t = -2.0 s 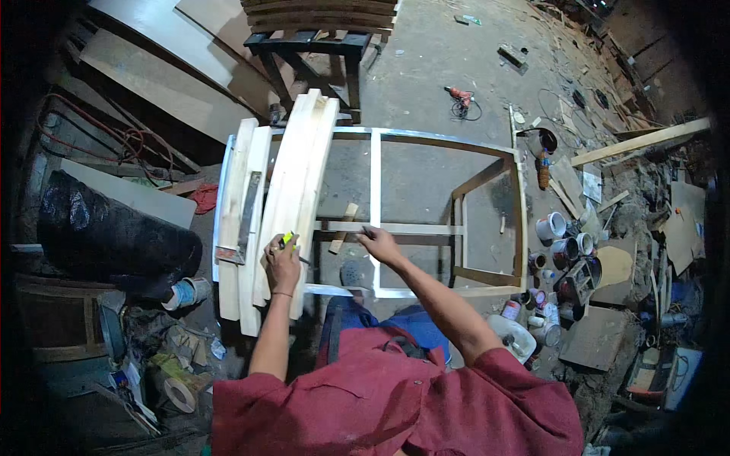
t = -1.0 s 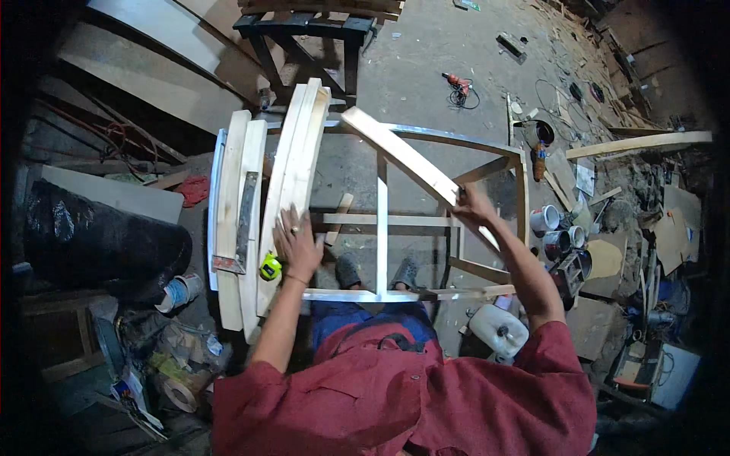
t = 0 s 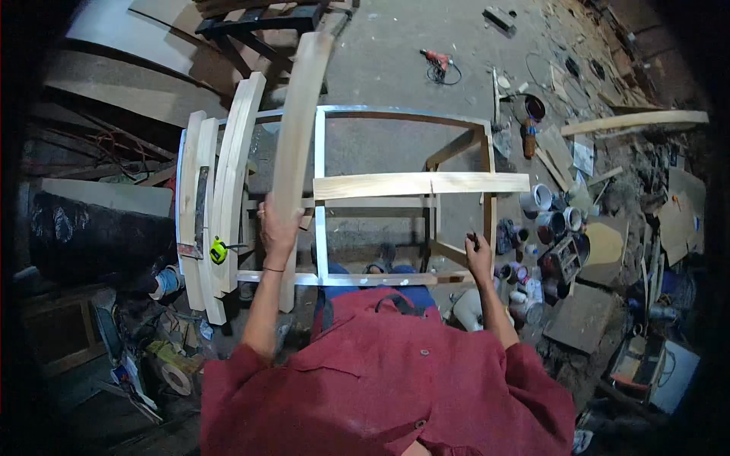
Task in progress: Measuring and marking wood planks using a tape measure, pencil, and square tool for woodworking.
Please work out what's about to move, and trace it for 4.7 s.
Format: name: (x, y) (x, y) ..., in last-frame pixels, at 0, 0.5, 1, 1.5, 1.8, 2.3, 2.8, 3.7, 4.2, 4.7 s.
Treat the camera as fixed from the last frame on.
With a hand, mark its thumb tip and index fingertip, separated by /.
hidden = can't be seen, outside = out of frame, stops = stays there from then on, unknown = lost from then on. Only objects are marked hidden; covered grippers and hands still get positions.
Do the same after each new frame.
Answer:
pale wooden plank: (424, 184) (424, 184) (424, 184) (414, 189) (402, 196) (403, 200) (398, 201) (397, 196) (406, 195) (405, 252)
pale wooden plank: (293, 160) (421, 220) (424, 208) (417, 210) (403, 217) (405, 220) (400, 221) (397, 216) (406, 216) (410, 242)
black pencil: (474, 241) (474, 270) (461, 287) (468, 274) (507, 240) (516, 209) (515, 201) (426, 217) (470, 238) (487, 258)
left hand: (301, 214)/(276, 194) (410, 241)/(418, 211) (416, 222)/(428, 196) (405, 223)/(418, 184) (371, 212)/(361, 183) (295, 216)/(284, 207) (292, 214)/(283, 210) (291, 212)/(282, 209) (397, 234)/(409, 192) (396, 264)/(408, 238)
right hand: (467, 240)/(469, 236) (468, 267)/(469, 266) (455, 284)/(456, 283) (463, 271)/(462, 268) (504, 236)/(508, 231) (510, 208)/(507, 202) (510, 203)/(511, 197) (426, 224)/(426, 216) (470, 240)/(470, 232) (483, 253)/(486, 242)

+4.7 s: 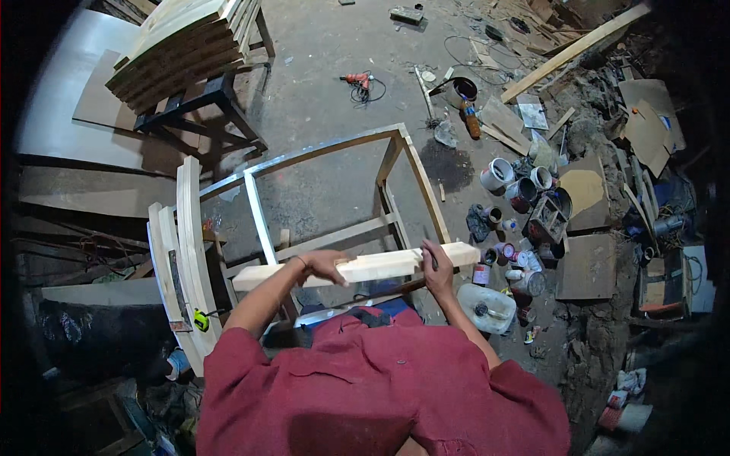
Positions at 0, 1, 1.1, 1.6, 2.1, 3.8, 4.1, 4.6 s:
pale wooden plank: (363, 274) (352, 262) (354, 256) stops
pale wooden plank: (363, 263) (347, 243) (349, 237) stops
neon yellow tape measure: (201, 320) (201, 320) (201, 320) (202, 317) (253, 296) (328, 276) stops
black pencil: (432, 255) (394, 262) (392, 280) (354, 295) (323, 303) (480, 239) (458, 243) (455, 241)
left hand: (346, 288)/(357, 261) (333, 254)/(320, 239) (293, 262)/(274, 246) (214, 317)/(195, 310) (250, 291)/(259, 280) (343, 271)/(331, 273) stops
right hand: (426, 252)/(426, 240) (391, 269)/(391, 257) (386, 274)/(387, 270) (346, 291)/(346, 289) (313, 307)/(312, 297) (474, 233)/(464, 235) (446, 245)/(446, 240) (441, 249)/(439, 245)

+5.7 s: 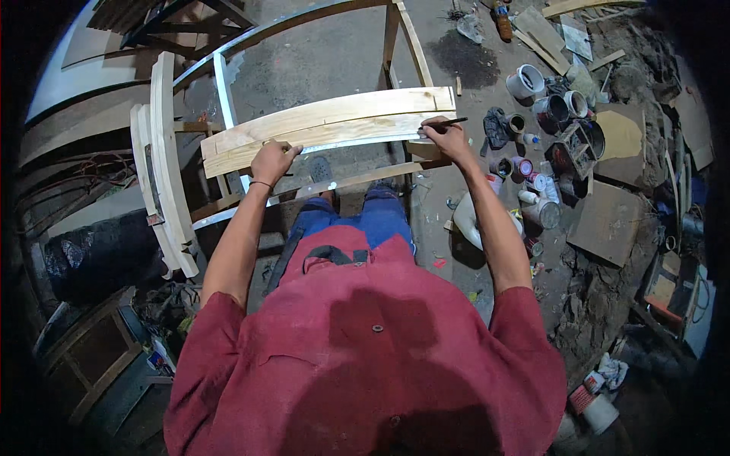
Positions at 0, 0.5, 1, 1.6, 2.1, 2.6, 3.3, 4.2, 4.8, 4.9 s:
neon yellow tape measure: (282, 150) (283, 149) (283, 149) (284, 149) (246, 157) (205, 175) (208, 175) (207, 174) (194, 163) (198, 159)
black pencil: (446, 122) (424, 128) (421, 129) (423, 125) (361, 127) (236, 162) (230, 165) (230, 165) (231, 151) (235, 142)
left hand: (300, 148)/(288, 154) (301, 148)/(289, 152) (301, 149)/(290, 152) (302, 148)/(290, 152) (259, 156)/(252, 159) (214, 175)/(211, 176) (216, 175)/(213, 176) (215, 175)/(213, 176) (203, 159)/(203, 164) (206, 156)/(205, 159)
right hand: (423, 130)/(422, 127) (405, 136)/(403, 131) (403, 136)/(401, 131) (404, 133)/(403, 128) (340, 133)/(340, 127) (226, 168)/(225, 162) (222, 173)/(223, 168) (222, 168)/(220, 161) (230, 147)/(225, 135) (230, 138)/(227, 129)

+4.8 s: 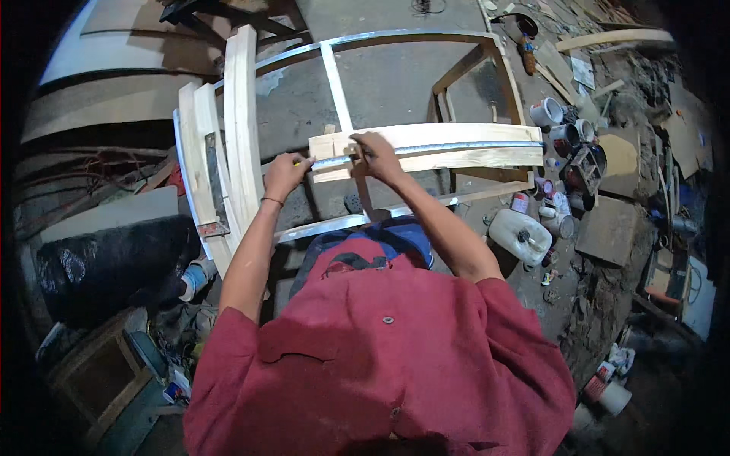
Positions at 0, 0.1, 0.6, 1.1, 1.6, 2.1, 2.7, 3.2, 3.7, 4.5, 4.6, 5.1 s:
neon yellow tape measure: (297, 163) (301, 159) (304, 160) (298, 154) (302, 149) (302, 148) (303, 148) (303, 149) (300, 149) (290, 155) stops
black pencil: (362, 156) (374, 147) (366, 147) (372, 142) (377, 137) (360, 135) (352, 137) (350, 136) (436, 146) (521, 131) stops
left hand: (315, 160)/(305, 165) (316, 157)/(307, 160) (319, 157)/(309, 160) (313, 151)/(304, 153) (317, 146)/(307, 149) (316, 145)/(308, 148) (316, 146)/(309, 148) (316, 146)/(309, 149) (313, 146)/(303, 150) (305, 150)/(292, 152) stops
right hand: (361, 152)/(356, 137) (366, 141)/(364, 130) (354, 153)/(352, 146) (361, 141)/(360, 132) (364, 137)/(363, 128) (347, 142)/(345, 135) (341, 144)/(338, 138) (339, 143)/(339, 137) (417, 148)/(415, 146) (508, 134)/(504, 132) stops

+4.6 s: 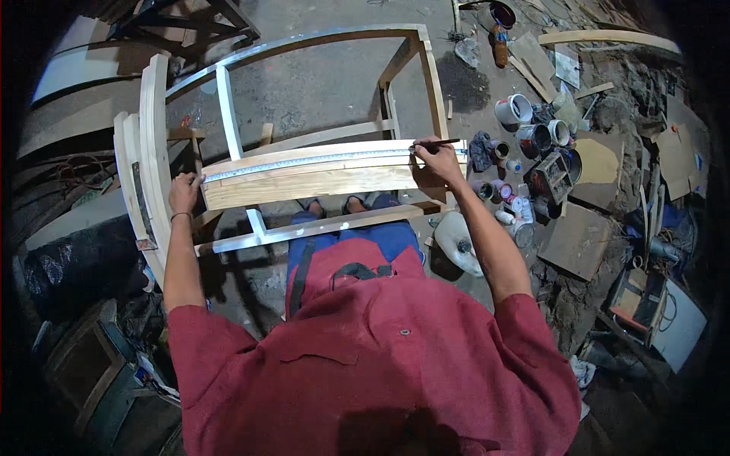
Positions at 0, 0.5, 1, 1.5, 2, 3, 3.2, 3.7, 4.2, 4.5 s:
neon yellow tape measure: (192, 180) (195, 181) (193, 181) (193, 181) (193, 181) (193, 180) (193, 180) (193, 181) (200, 182) (291, 199)
black pencil: (437, 142) (438, 146) (438, 145) (436, 143) (453, 143) (459, 145) (458, 144) (458, 144) (472, 147) (474, 165)
left hand: (204, 176)/(196, 178) (204, 175)/(196, 177) (203, 176)/(197, 178) (203, 175)/(196, 178) (203, 177)/(197, 179) (203, 176)/(196, 179) (202, 175)/(196, 178) (203, 176)/(196, 179) (213, 174)/(204, 183) (300, 182)/(292, 190)
right hand: (417, 148)/(416, 144) (419, 150)/(418, 147) (419, 149)/(418, 146) (418, 149)/(418, 146) (434, 148)/(432, 144) (441, 148)/(439, 144) (440, 149)/(438, 145) (439, 149)/(437, 146) (454, 144)/(452, 142) (451, 151)/(449, 143)

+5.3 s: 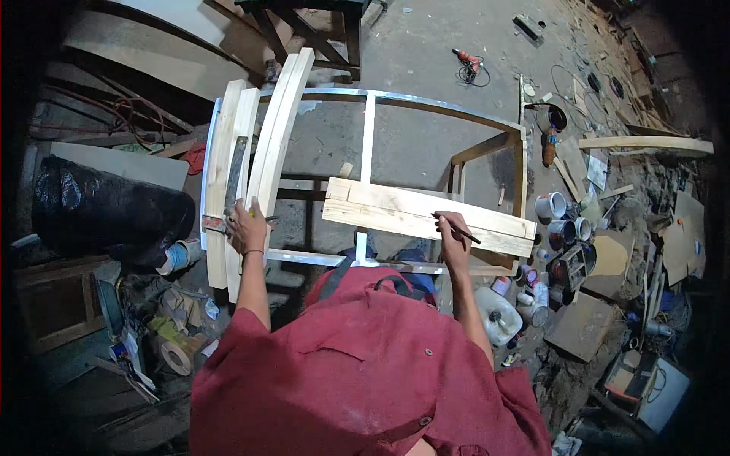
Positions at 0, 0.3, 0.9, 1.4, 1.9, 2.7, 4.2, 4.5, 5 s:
pale wooden plank: (429, 227) (429, 227) (429, 227) (429, 227) (438, 226) (446, 231) (468, 236) stops
pale wooden plank: (432, 206) (432, 206) (432, 206) (432, 206) (438, 205) (446, 211) (468, 219) stops
black pencil: (457, 229) (499, 328) (486, 417) (448, 226) (543, 267) (531, 247) (505, 260) (505, 259) (503, 266)
metal try square: (232, 190) (231, 180) (205, 160) (424, 178) (544, 242) (533, 226) (503, 235) (507, 231) (509, 228)
left hand: (254, 200)/(240, 201) (232, 203)/(215, 196) (214, 194)/(204, 193) (424, 211)/(416, 208) (503, 226)/(501, 208) (491, 222)/(485, 206) (495, 228)/(501, 210) (499, 231)/(505, 223) (498, 231)/(504, 221)
right hand: (441, 219)/(437, 216) (432, 331)/(409, 335) outside (446, 238)/(452, 226) (537, 270)/(538, 264) (529, 250)/(531, 244) (502, 264)/(503, 259) (500, 262)/(501, 261) (497, 262)/(491, 265)

